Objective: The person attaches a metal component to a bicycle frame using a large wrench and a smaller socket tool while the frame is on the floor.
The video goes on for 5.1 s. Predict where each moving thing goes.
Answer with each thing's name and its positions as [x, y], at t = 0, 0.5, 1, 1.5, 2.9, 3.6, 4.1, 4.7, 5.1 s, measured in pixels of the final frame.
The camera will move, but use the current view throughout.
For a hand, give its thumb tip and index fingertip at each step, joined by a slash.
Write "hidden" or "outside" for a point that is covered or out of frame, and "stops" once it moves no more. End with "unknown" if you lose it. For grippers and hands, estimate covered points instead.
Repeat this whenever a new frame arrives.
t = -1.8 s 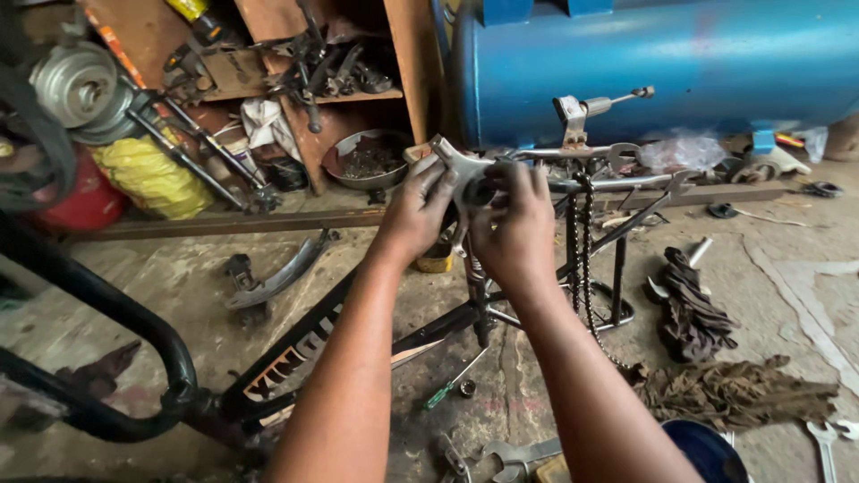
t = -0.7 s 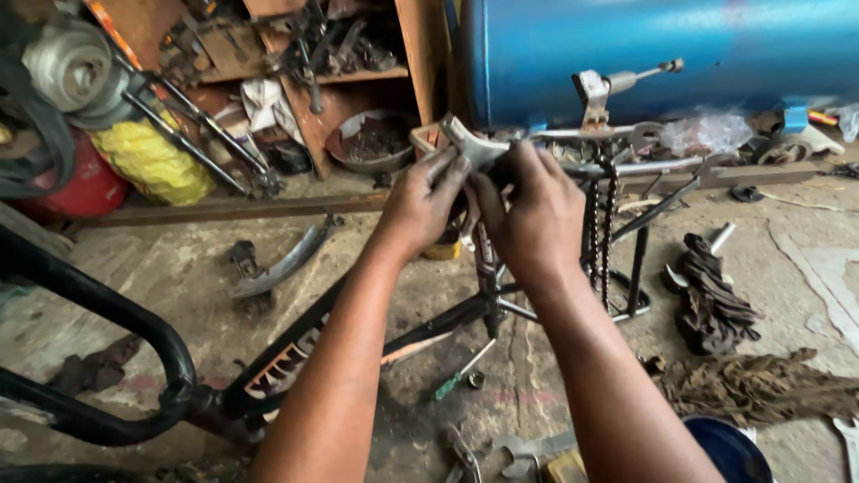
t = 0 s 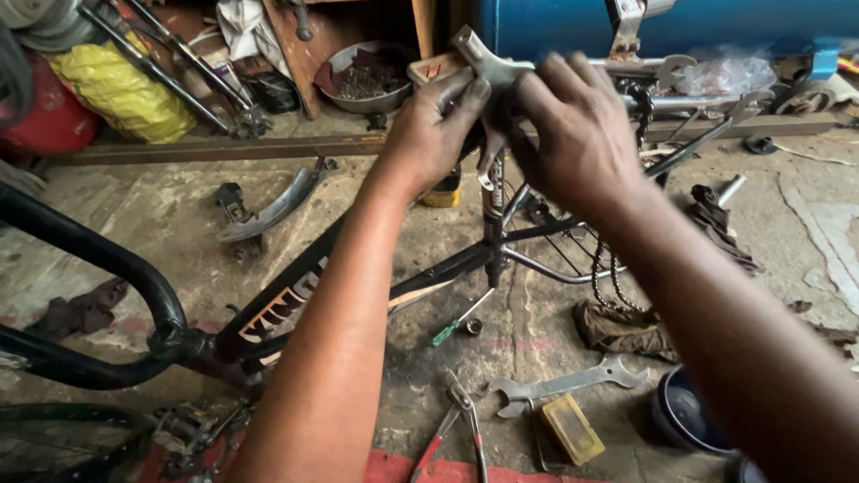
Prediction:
large flat double-ended wrench: [566, 384] [566, 384] [566, 384] [566, 384] [566, 384] [574, 354] [568, 310] [614, 134] [602, 91]
silver pronged metal bracket: [494, 86] [503, 84] [502, 86] [500, 85] hidden [496, 97] [511, 84] [507, 99] [507, 99]
right hand: [512, 107]/[524, 99] [493, 99]/[537, 93] [492, 105]/[536, 94] [502, 97]/[528, 88] [562, 373]/[541, 356] [494, 387]/[486, 369] [493, 310]/[494, 287] [749, 11]/outside [734, 38]/[714, 26]

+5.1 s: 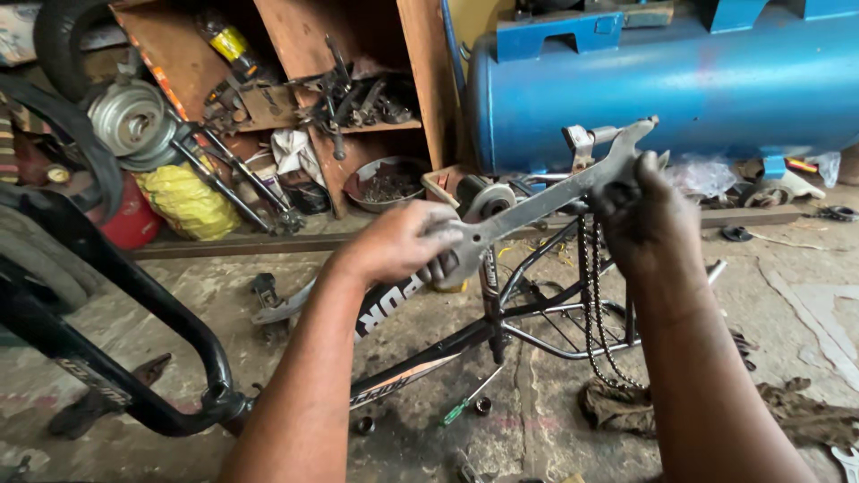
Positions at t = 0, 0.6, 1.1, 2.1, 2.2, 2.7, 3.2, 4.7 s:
large flat double-ended wrench: [548, 201] [637, 153] [606, 87] [545, 90] [537, 89] [575, 113] [525, 96] [529, 263]
left hand: [462, 244]/[459, 243] [466, 270]/[455, 194] [455, 257]/[446, 218] [466, 189]/[470, 186] [465, 188]/[471, 185] [472, 192]/[474, 187] [455, 188]/[469, 187] [469, 184]/[480, 183]
right hand: [642, 162]/[629, 154] [586, 154]/[589, 156] [554, 120]/[564, 114] [508, 128]/[530, 109] [504, 126]/[527, 103] [532, 131]/[548, 121] [496, 140]/[511, 115] [524, 237]/[515, 235]

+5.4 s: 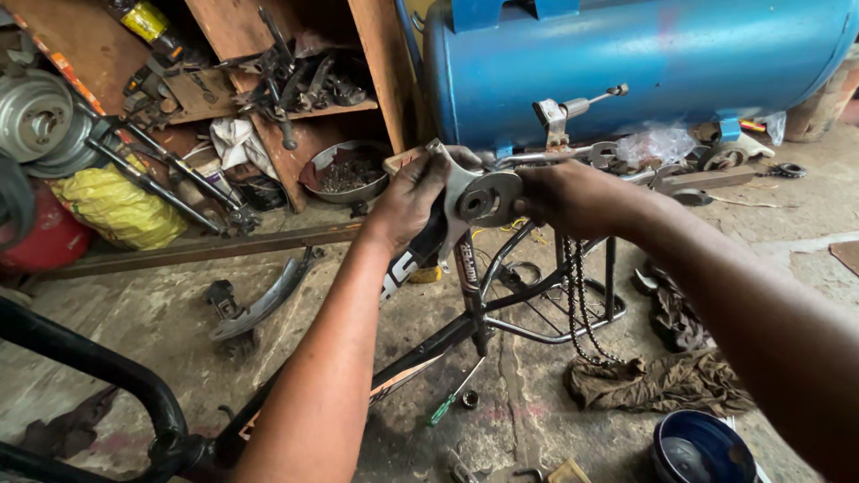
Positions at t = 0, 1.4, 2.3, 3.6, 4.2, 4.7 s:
large flat double-ended wrench: [588, 195] [472, 315] [631, 169] [578, 210] [567, 266] [432, 314]
left hand: [447, 159]/[472, 166] [466, 158]/[481, 135] [468, 161]/[480, 138] [465, 159]/[479, 140] [468, 156]/[483, 132] [471, 164]/[480, 137]
right hand: [515, 204]/[516, 199] [481, 240]/[470, 236] [544, 175]/[542, 167] [517, 202]/[514, 180] [527, 213]/[525, 212] [465, 239]/[458, 243]

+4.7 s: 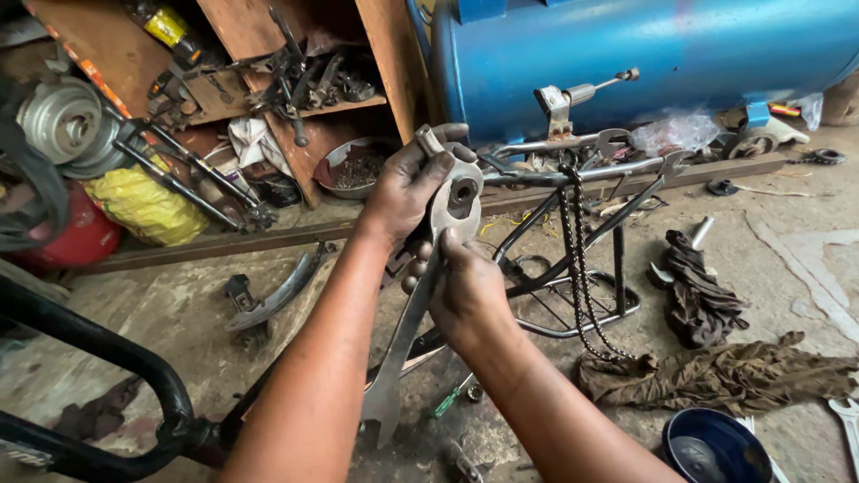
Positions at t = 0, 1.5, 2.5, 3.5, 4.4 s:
large flat double-ended wrench: [416, 306] [466, 308] [456, 322] [461, 314] [423, 308]
left hand: [451, 158]/[461, 131] [457, 162]/[467, 149] [459, 170]/[465, 144] [458, 171]/[462, 155] [461, 167]/[459, 159]
right hand: [449, 232]/[442, 236] [466, 233]/[463, 239] [464, 242]/[454, 237] [460, 238]/[456, 246] [448, 234]/[440, 238]

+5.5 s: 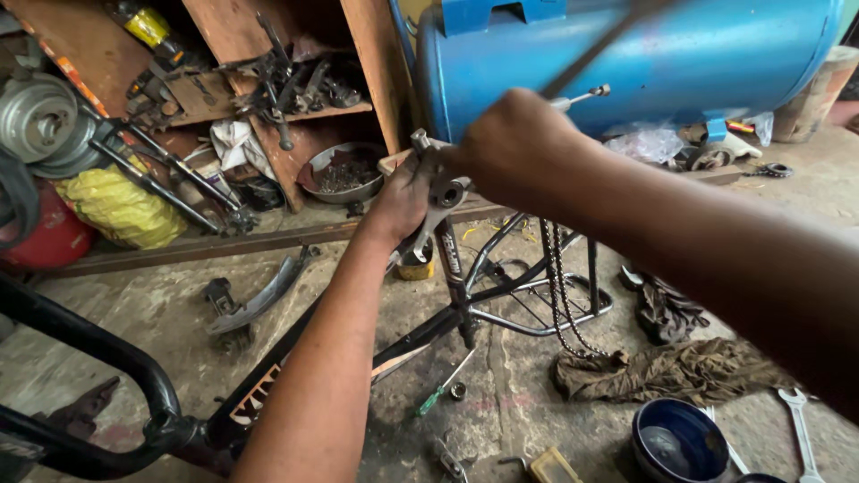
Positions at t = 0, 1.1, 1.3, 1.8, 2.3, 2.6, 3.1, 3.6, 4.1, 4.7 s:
large flat double-ended wrench: [553, 89] [507, 269] [586, 148] [567, 200] [549, 97] [574, 127] [566, 193] [602, 108] [465, 296] [513, 264]
left hand: [432, 155]/[451, 153] [449, 154]/[457, 161] [435, 150]/[454, 154] [428, 148]/[452, 163] [426, 150]/[449, 157] [422, 150]/[448, 156] [451, 161]/[456, 162] [423, 148]/[448, 148] [441, 149]/[457, 160] [439, 152]/[457, 162]
right hand: [474, 166]/[467, 157] [465, 221]/[463, 221] [493, 165]/[481, 154] [485, 197]/[492, 189] [468, 173]/[470, 169] [470, 177]/[472, 175] [487, 192]/[484, 183] [483, 163]/[487, 158] [457, 230]/[451, 237] [472, 220]/[471, 206]

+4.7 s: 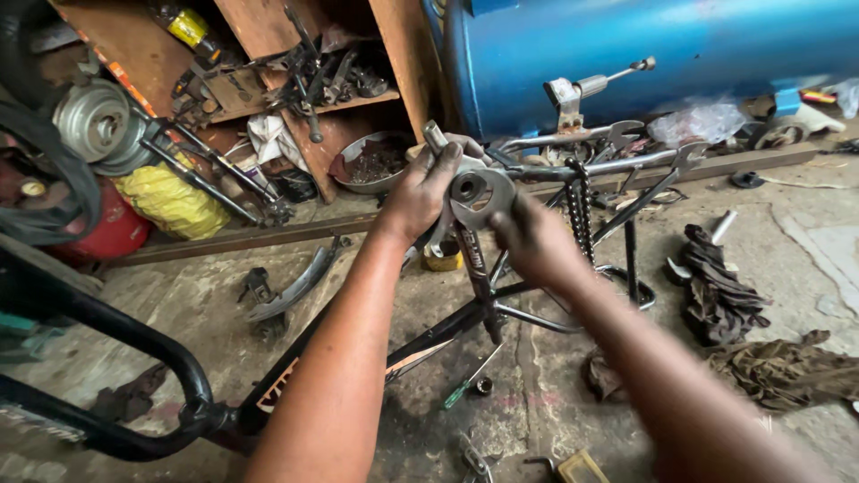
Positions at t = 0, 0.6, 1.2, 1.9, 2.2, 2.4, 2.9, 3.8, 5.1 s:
large flat double-ended wrench: [537, 262] [583, 217] [468, 297] [596, 69] [558, 246] [491, 287] [479, 289] [550, 258] [595, 68]
left hand: [455, 144]/[476, 153] [436, 136]/[470, 146] [432, 137]/[468, 158] [437, 145]/[459, 141] [430, 136]/[471, 154] [429, 134]/[471, 155] [432, 137]/[472, 156] [430, 135]/[471, 158] [446, 134]/[463, 160]
right hand: [492, 215]/[492, 200] [512, 176]/[517, 178] [465, 229]/[460, 234] [489, 156]/[492, 146] [511, 199]/[511, 200] [477, 225]/[470, 230] [473, 226]/[469, 233] [506, 209]/[502, 210] [492, 157]/[498, 143]

